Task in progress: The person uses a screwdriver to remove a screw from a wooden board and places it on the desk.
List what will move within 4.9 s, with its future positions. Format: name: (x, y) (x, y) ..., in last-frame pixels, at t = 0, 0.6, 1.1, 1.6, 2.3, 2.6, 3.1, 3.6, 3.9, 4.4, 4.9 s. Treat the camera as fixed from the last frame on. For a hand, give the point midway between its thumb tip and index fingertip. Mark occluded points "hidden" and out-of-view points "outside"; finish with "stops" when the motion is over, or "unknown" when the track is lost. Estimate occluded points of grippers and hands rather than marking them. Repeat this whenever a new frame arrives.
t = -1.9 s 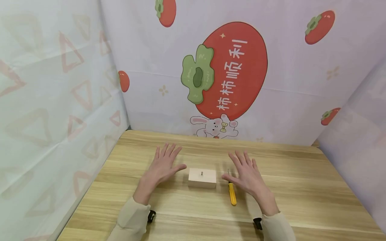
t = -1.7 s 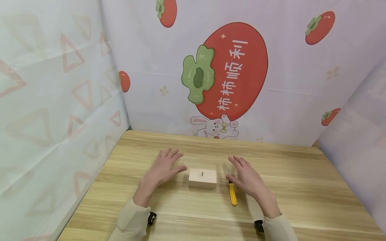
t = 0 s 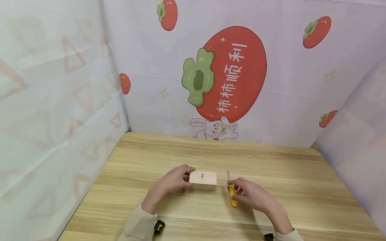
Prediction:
yellow-handled screwdriver: (232, 190) (232, 190) (232, 186) (230, 180) (215, 164) (209, 163) (205, 162) stops
right hand: (230, 192) (231, 205) (231, 195) (229, 183) (212, 165) (208, 163) (202, 158) (203, 154) stops

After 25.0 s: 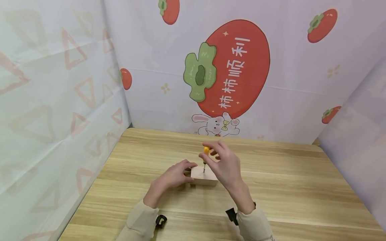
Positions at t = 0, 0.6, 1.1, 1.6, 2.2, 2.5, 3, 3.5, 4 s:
yellow-handled screwdriver: (205, 157) (206, 157) (207, 157) (208, 156) (208, 157) (209, 158) (210, 158) (214, 158) (224, 159)
right hand: (202, 151) (202, 150) (205, 150) (209, 148) (206, 151) (209, 150) (209, 152) (216, 153) (224, 156)

